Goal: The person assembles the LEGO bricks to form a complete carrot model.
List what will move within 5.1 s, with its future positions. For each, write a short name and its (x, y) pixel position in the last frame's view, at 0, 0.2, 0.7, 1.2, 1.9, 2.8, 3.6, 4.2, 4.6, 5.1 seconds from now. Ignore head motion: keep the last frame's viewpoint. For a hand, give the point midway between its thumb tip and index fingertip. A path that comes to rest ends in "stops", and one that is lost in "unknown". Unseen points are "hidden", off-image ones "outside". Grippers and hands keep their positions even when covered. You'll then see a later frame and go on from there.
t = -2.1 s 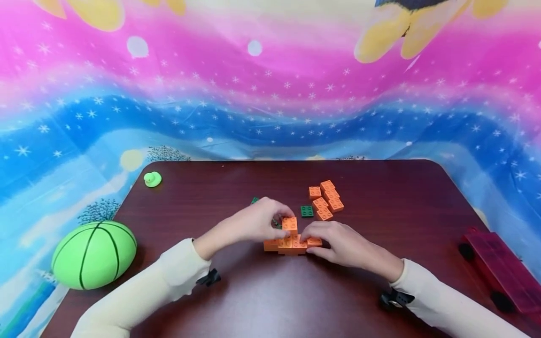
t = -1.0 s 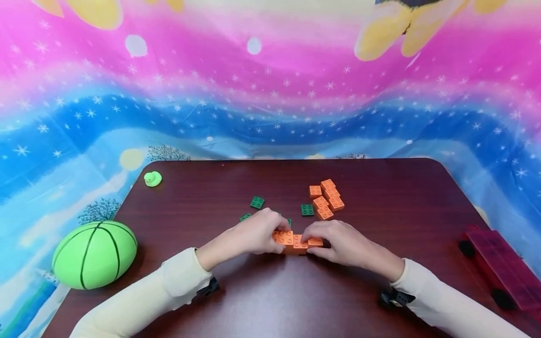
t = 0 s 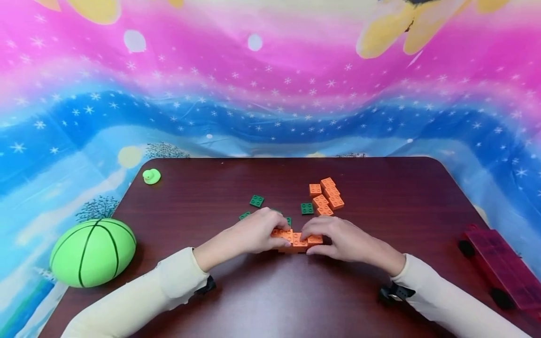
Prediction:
orange square brick: (325, 211) (325, 211) (323, 213) (322, 210) (298, 233) stops
orange square brick: (315, 190) (315, 190) (315, 190) (315, 190) (315, 190) (315, 190) (315, 190) (315, 190) (315, 190) (300, 195)
left hand: (285, 241) (285, 241) (284, 241) (285, 240) (284, 241) (285, 241) (285, 240) (296, 201) (307, 186) (292, 197)
right hand: (299, 245) (308, 220) (316, 218) (315, 216) (295, 241) (296, 246) (299, 247) (302, 249) stops

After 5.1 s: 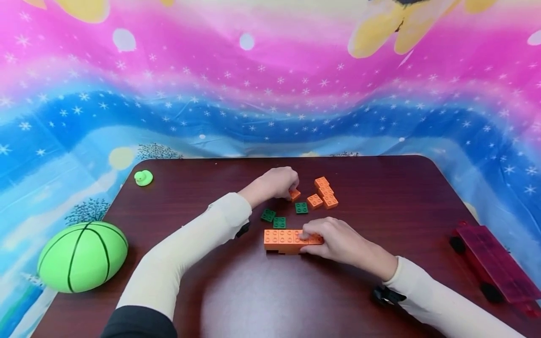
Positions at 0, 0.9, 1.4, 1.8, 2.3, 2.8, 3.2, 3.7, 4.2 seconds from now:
orange square brick: (294, 194) (276, 200) (270, 228) (268, 232) stops
left hand: (286, 197) (272, 205) (268, 231) (264, 235) (261, 236) (262, 236) (264, 235) (272, 236) (272, 235)
right hand: (300, 249) (291, 247) stops

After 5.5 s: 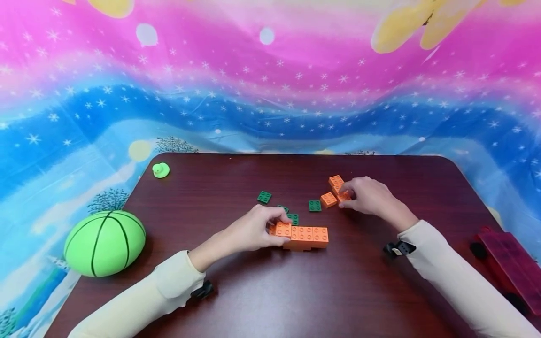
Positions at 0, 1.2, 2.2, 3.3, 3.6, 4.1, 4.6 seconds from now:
orange square brick: (344, 199) (327, 204) (300, 229) stops
right hand: (333, 198) (319, 205) (292, 232) (292, 236) (293, 237) (294, 234) (334, 189)

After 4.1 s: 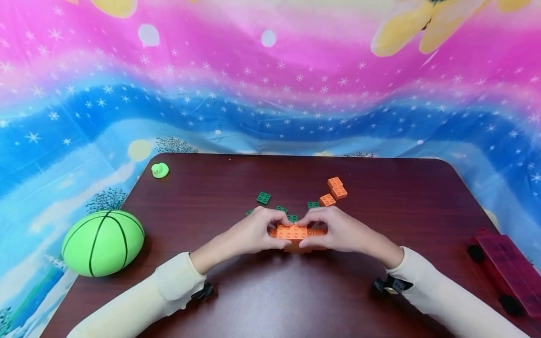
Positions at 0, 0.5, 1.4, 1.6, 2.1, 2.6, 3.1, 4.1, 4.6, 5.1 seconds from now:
orange square brick: (339, 192) (338, 194) (341, 195) (338, 188) (320, 225) (315, 231) stops
right hand: (294, 235) (333, 190) (338, 198) (333, 195) (317, 234) (311, 238) (311, 238) (310, 240) (310, 240) (305, 240)

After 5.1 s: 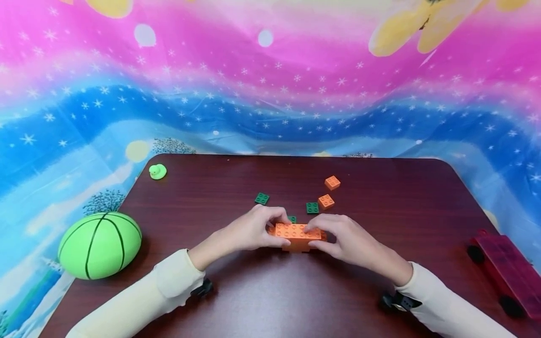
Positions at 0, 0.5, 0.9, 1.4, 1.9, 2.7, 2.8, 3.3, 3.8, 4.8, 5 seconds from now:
orange square brick: (325, 201) (325, 201) (326, 202) (292, 193) (291, 189) (283, 229) stops
left hand: (286, 237) (305, 193) (313, 200) (289, 195) (292, 192) (285, 233) stops

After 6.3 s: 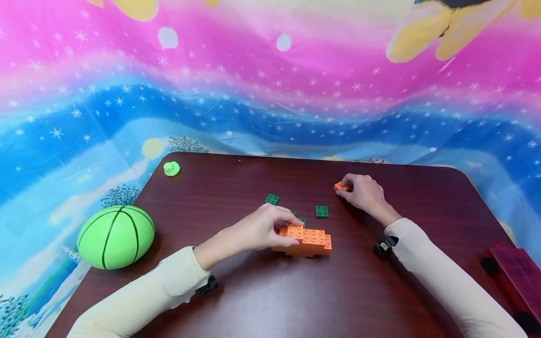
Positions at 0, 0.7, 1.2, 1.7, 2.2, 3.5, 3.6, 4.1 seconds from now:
orange square brick: (341, 188) (321, 215) (312, 232) stops
left hand: (296, 234) (297, 234) (297, 235) (297, 235) (298, 234) (269, 202) (265, 209) (265, 220)
right hand: (335, 190) (317, 222) (310, 241) (308, 240) (308, 243) (303, 242) stops

